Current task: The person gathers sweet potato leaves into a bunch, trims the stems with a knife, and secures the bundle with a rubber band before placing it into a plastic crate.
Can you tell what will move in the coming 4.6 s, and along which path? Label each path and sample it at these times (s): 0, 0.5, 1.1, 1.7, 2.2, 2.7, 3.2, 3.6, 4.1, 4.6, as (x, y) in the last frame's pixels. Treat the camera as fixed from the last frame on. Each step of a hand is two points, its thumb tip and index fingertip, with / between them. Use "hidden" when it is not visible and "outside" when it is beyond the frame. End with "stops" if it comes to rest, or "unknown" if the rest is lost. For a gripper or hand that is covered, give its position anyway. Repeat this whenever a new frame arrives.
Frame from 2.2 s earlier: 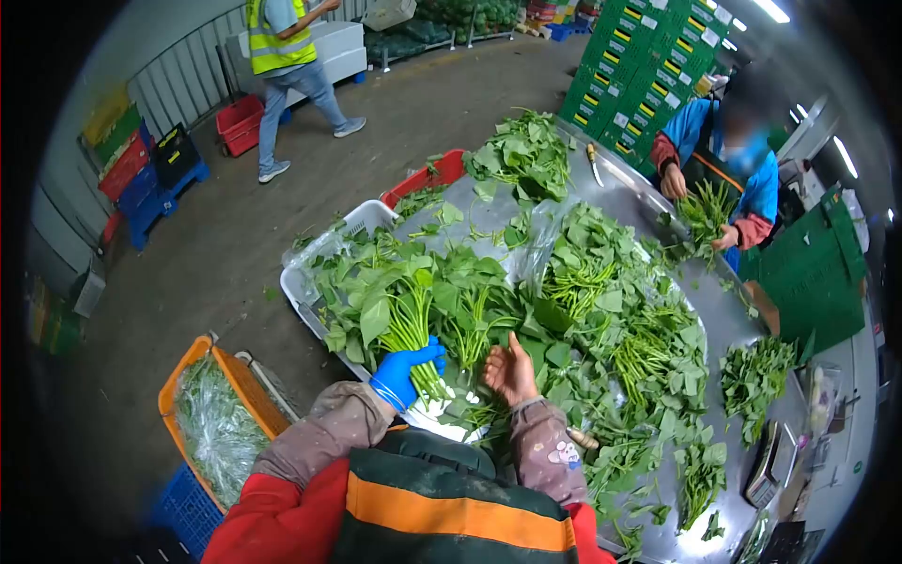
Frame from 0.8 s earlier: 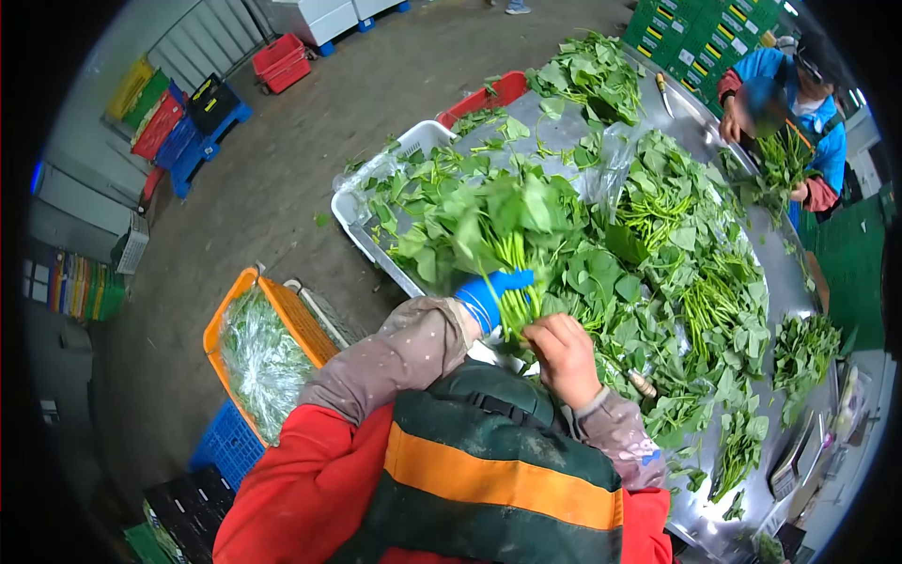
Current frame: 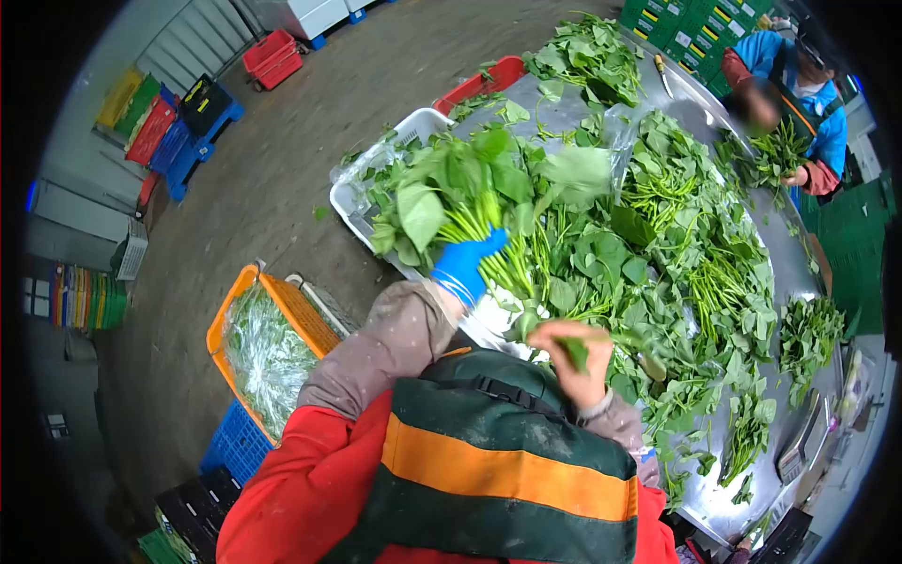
large bunch of sweet potato leaves: (472, 209) (474, 205) (497, 226) (541, 238) (599, 267) (635, 340) (585, 315) (572, 317) (634, 267) (766, 380)
wooden-handled knife: (650, 365) (650, 365) (650, 365) (650, 365) (650, 365) (647, 362) (666, 382) (610, 318) (636, 344) hidden
left hand: (494, 234)/(501, 226) (509, 247)/(509, 224) (542, 277)/(538, 251) (552, 306)/(551, 278) (579, 373)/(616, 348) (596, 324)/(583, 322) (590, 316)/(576, 317) (592, 322)/(588, 317) (598, 320)/(624, 298) (707, 413)/(741, 413)
right hand: (543, 337)/(541, 332) (542, 295)/(547, 293) (541, 318)/(555, 292) (522, 337)/(525, 329) (569, 362)/(566, 365) (665, 374)/(671, 365) (654, 390)/(664, 380) (620, 332)/(626, 314) (642, 374)/(677, 335) (687, 424)/(699, 418)

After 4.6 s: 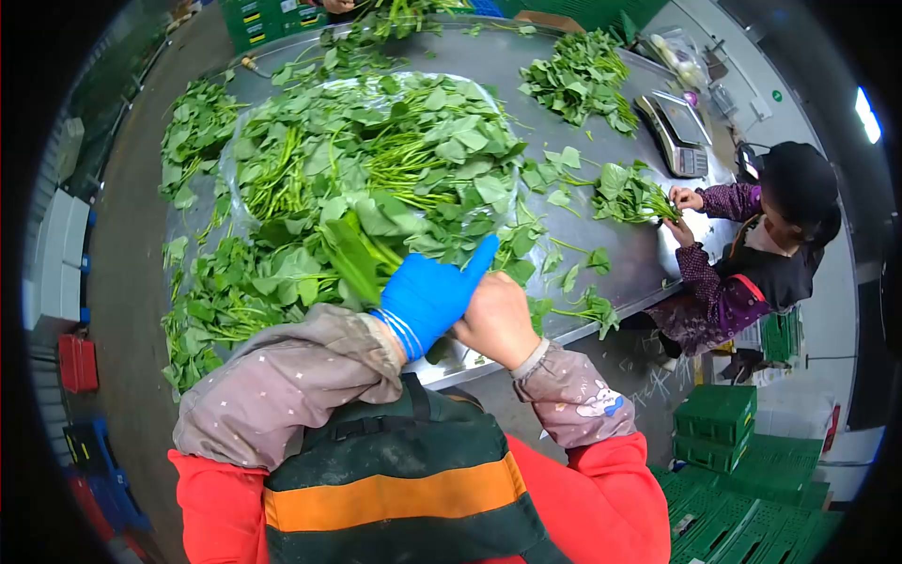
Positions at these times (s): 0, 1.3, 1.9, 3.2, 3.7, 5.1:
large bunch of sweet potato leaves: (359, 254) (613, 224) (195, 222) stops
small bunch of sweet potato leaves: hidden hidden hidden (246, 325) (273, 316) (151, 337)
left hand: (457, 289)/(494, 243) (364, 378)/(366, 356) (243, 360)/(242, 346) (256, 366)/(262, 364) (237, 388)/(237, 369) (152, 325)/(175, 311)
right hand: (458, 314)/(462, 296) (630, 275)/(638, 266) (260, 344)/(264, 333) (255, 361)/(264, 349) (269, 338)/(271, 338) (226, 409)/(223, 400)

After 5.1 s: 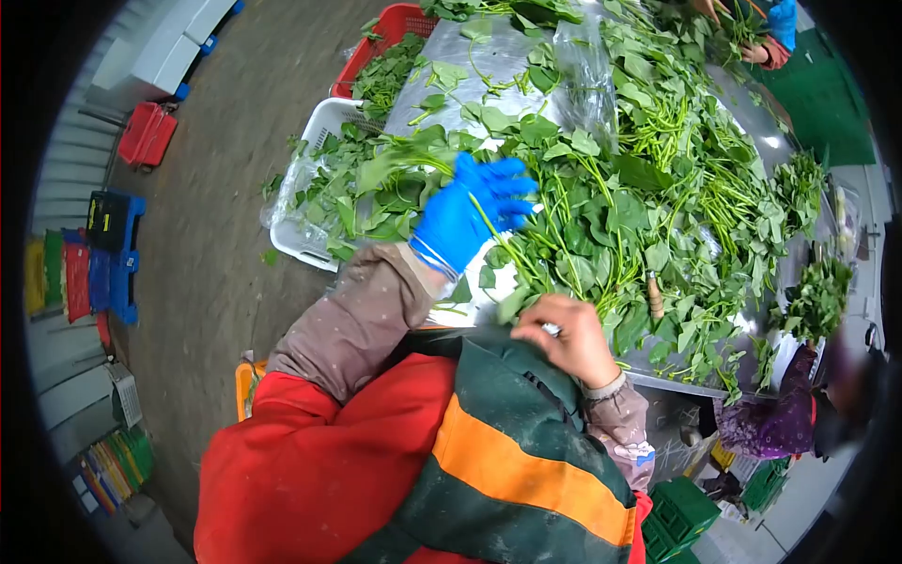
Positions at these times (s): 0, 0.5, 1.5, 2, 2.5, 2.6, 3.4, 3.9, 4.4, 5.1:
small bunch of sweet potato leaves: (437, 166) (419, 186) (436, 136) (354, 125) (424, 222) (400, 211) (461, 198) (433, 178) (443, 174) (376, 149)
left hand: (465, 155)/(518, 167) (440, 183)/(452, 205) (470, 159)/(490, 161) (394, 135)/(421, 137) (437, 236)/(467, 247) (419, 219)/(451, 226) (499, 228)/(498, 232) (464, 209)/(481, 203) (464, 204)/(482, 193) (410, 167)/(425, 159)
right hand: (526, 333)/(529, 322) (552, 235)/(557, 231) (557, 299)/(566, 270) (521, 317)/(520, 310) (523, 253)/(532, 241) (531, 244)/(537, 234) (510, 265)/(520, 252) (585, 242)/(594, 214) (489, 290)/(490, 290) (524, 313)/(530, 324)

